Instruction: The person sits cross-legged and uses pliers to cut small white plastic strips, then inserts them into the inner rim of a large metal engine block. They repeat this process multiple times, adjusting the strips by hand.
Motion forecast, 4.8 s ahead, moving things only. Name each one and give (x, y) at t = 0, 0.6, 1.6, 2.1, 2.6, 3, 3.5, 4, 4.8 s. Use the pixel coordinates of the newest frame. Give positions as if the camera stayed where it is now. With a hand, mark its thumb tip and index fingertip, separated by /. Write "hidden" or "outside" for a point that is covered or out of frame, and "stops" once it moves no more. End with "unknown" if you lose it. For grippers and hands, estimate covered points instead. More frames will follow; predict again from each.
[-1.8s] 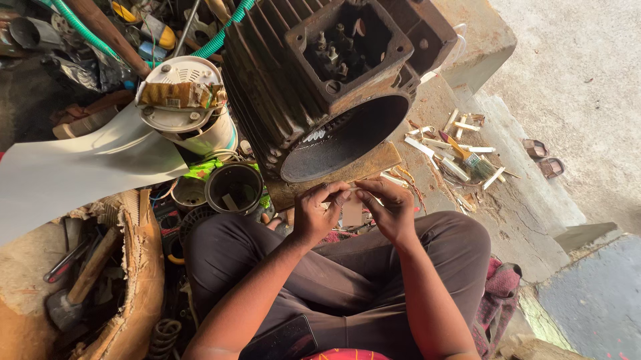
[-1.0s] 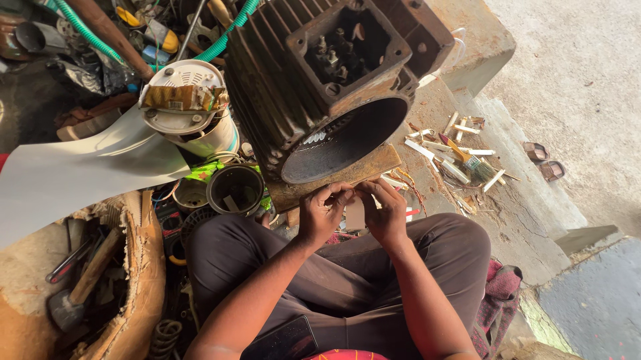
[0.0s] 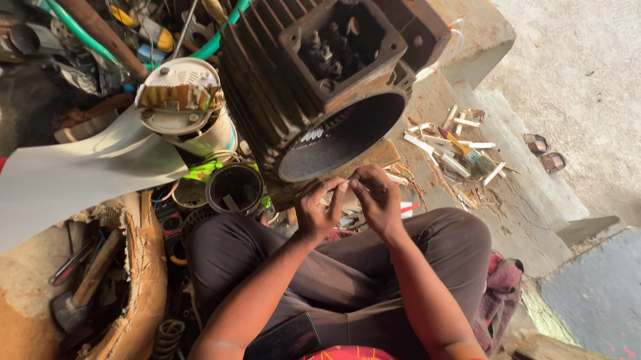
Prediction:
red-handled pliers: (405, 209) (405, 209) (399, 213) (398, 216) (417, 183) (428, 170) (417, 166) (421, 165) (426, 169)
small white plastic strip: (348, 181) (351, 181) (372, 181) (329, 171) (355, 168) (368, 163) (360, 159) stops
left hand: (342, 184)/(342, 180) (346, 185)/(345, 180) (366, 175)/(375, 157) (372, 178)/(374, 166) (351, 186)/(358, 171) (364, 185)/(372, 165) (360, 192)/(361, 170) (362, 192)/(364, 173) (363, 198)/(369, 168)
right hand: (351, 185)/(352, 183) (354, 185)/(355, 177) (363, 208)/(365, 211) (356, 224)/(352, 213) (396, 183)/(383, 173) (405, 177)/(389, 162) (392, 175)/(378, 159) (396, 174)/(384, 155) (392, 175)/(385, 161)

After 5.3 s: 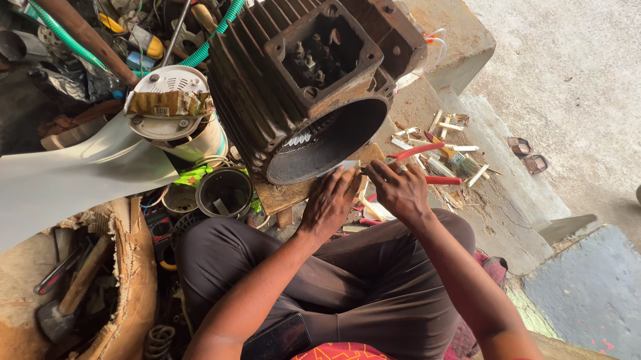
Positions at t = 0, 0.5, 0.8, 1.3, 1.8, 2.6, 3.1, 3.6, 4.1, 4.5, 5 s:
left hand: (356, 199)/(358, 176) (349, 192)/(357, 170) (349, 190)/(356, 169) (350, 191)/(358, 171) (350, 189)/(357, 170) (358, 197)/(354, 156) (353, 196)/(352, 151) stops

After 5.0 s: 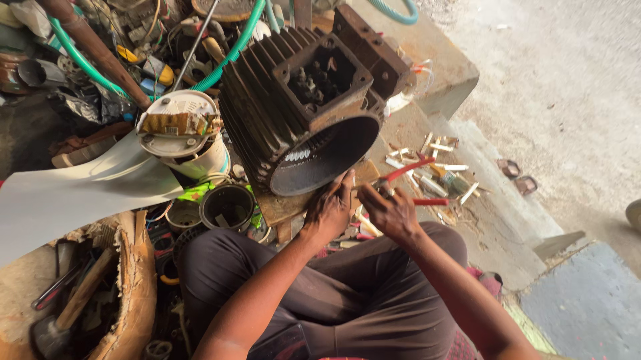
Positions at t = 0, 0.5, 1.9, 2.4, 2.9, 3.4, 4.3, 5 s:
red-handled pliers: (398, 186) (395, 176) (404, 214) (355, 238) (338, 231) stops
small white plastic strip: hidden hidden (354, 191) (344, 203) (345, 196) (345, 201) (344, 202) (344, 191)
left hand: (351, 207)/(349, 168) (347, 204)/(350, 170) (348, 200)/(355, 187) (343, 203)/(340, 195) (343, 201)/(338, 190) (342, 205)/(344, 205) (337, 210)/(342, 189) (340, 197)/(334, 182)
right hand: (373, 205)/(360, 193) (374, 189)/(360, 179) (378, 200)/(375, 193) (358, 222)/(350, 211) (348, 209)/(353, 187) (349, 219)/(350, 198) (353, 217)/(352, 197) (351, 207)/(353, 190)

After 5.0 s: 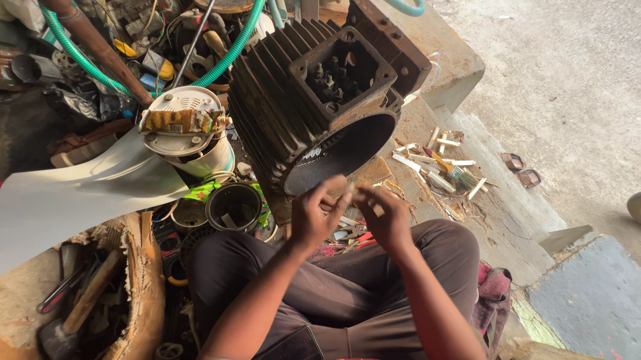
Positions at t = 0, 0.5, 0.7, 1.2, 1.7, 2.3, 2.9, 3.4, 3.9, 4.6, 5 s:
large finned metal motor housing: (320, 100) (320, 100) (320, 100) (320, 100) (320, 100) (323, 100) (323, 101) (324, 100) (323, 99) (310, 101) (299, 102)
small white plastic strip: (352, 188) (330, 150) (330, 149) (335, 155) (332, 155) (330, 155) hidden hidden (326, 153) hidden hidden
left hand: (347, 195)/(341, 180) (324, 209)/(307, 213) (303, 199)/(280, 201) (274, 187)/(246, 168) (259, 178)/(241, 154) (260, 180)/(245, 152) (259, 179)/(245, 153) (259, 180)/(245, 152) (221, 124)/(244, 102) (207, 150)/(232, 125) (182, 95)/(200, 89)
right hand: (358, 204)/(360, 187) (332, 153)/(335, 148) (330, 152)/(330, 147) (328, 159)/(333, 147) (332, 154)/(332, 148) (329, 159)/(336, 151) (327, 150)/(329, 147) (325, 156)/(327, 156) (327, 162)/(329, 162) (322, 168)/(323, 146) (320, 165)/(322, 159)

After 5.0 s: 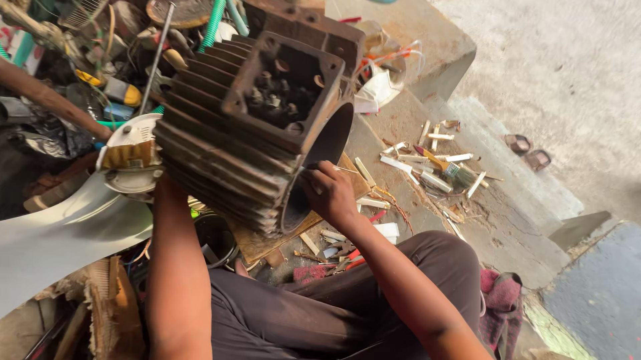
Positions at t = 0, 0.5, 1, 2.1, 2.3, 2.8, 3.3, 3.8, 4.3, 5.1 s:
large finned metal motor housing: (262, 122) (233, 138) (230, 144) (228, 143) (231, 144) (237, 149) (238, 145) (241, 146) (241, 145) (250, 142)
left hand: (151, 122)/(171, 111) (152, 131)/(172, 122) (151, 140)/(171, 132) (151, 139)/(175, 134) (152, 139)/(176, 134) (153, 139)/(178, 135) (150, 137)/(177, 133) (150, 142)/(179, 138) stops
right hand: (303, 180)/(303, 173) (286, 186)/(286, 179) (291, 187)/(290, 180) (292, 186)/(285, 173) (289, 183)/(286, 174) (286, 186)/(293, 182) (290, 188)/(287, 178) (292, 189)/(290, 180) (294, 186)/(293, 179) (294, 187)/(295, 178)

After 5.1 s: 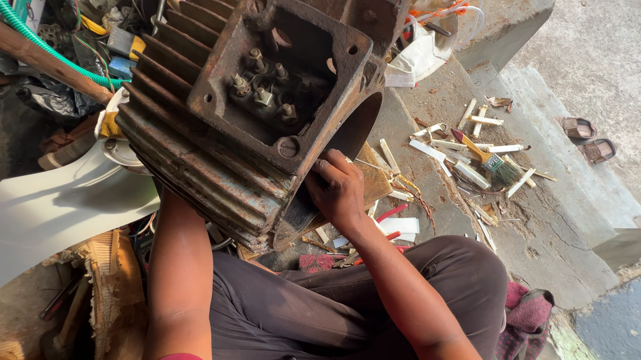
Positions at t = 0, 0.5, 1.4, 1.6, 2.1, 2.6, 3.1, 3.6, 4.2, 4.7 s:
large finned metal motor housing: (262, 115) (259, 109) (257, 108) (262, 105) (280, 109) (286, 111) (284, 107) (282, 113) stops
red-handled pliers: (357, 259) (357, 259) (357, 259) (357, 259) (357, 259) (357, 259) (357, 259) (357, 259) (376, 233) (374, 230)
left hand: (155, 108)/(189, 105) (155, 104)/(192, 103) (70, 139)/(117, 102) (136, 137)/(133, 101) (122, 100)/(166, 95) (121, 102)/(175, 108) (128, 100)/(164, 97) (220, 235)/(195, 219) (363, 247)/(369, 228) (360, 236)/(362, 219)
right hand: (306, 173)/(307, 164) (308, 170)/(302, 163) (353, 136)/(375, 105) (354, 140)/(381, 109) (317, 174)/(317, 166) (309, 171)/(310, 164) (380, 162)/(389, 175) (396, 192)/(402, 195) (398, 203)/(398, 190) (401, 194)/(398, 191)

